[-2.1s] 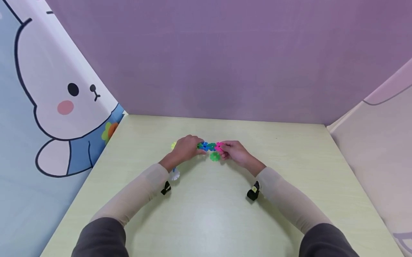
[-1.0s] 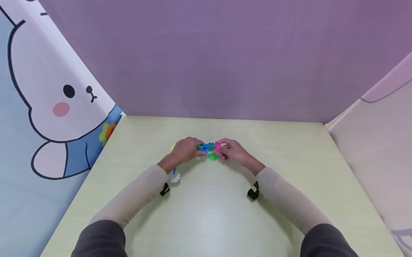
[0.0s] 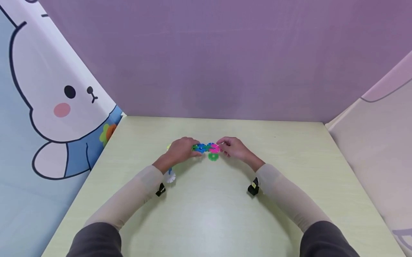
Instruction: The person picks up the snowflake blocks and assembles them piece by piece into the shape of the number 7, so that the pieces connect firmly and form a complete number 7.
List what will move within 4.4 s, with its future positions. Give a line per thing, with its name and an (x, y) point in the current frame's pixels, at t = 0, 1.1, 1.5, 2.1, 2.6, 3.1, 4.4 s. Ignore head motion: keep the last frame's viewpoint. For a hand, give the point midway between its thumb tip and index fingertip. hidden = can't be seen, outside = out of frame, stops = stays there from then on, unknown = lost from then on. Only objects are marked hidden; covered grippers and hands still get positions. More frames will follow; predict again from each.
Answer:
multicolored snowflake block chain: (196, 148) (188, 145) (187, 146) (189, 147) (190, 148) (191, 148) (195, 149)
pink snowflake block: (215, 148) (205, 145) (204, 146) (206, 147) (208, 148) (209, 149) (213, 150)
light green snowflake block: (214, 156) (212, 156) (214, 156) (217, 151) (217, 149) (218, 148) (221, 148)
left hand: (200, 150) (190, 147) (190, 148) (191, 150) (193, 151) (194, 151) (199, 152)
right hand: (217, 145) (213, 155) (215, 157) (217, 153) (217, 150) (218, 150) (221, 151)

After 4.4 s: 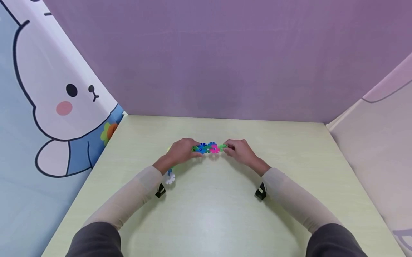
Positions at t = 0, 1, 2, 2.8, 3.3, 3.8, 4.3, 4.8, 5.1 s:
multicolored snowflake block chain: (196, 148) (196, 149) (194, 150) (172, 150) (172, 149) (166, 150) (162, 151) (160, 151) (158, 152)
pink snowflake block: (214, 149) (214, 150) (212, 152) (208, 152) (208, 152) (203, 153) (198, 154) (196, 155) (194, 156)
light green snowflake block: (222, 148) (222, 149) (220, 150) (216, 150) (215, 151) (210, 152) (206, 154) (204, 156) (202, 156)
left hand: (200, 151) (199, 152) (198, 153) (210, 151) (211, 154) (205, 155) (202, 157) (199, 158) (198, 158)
right hand: (222, 150) (221, 151) (218, 154) (214, 154) (214, 155) (213, 153) (215, 147) (212, 145) (210, 145)

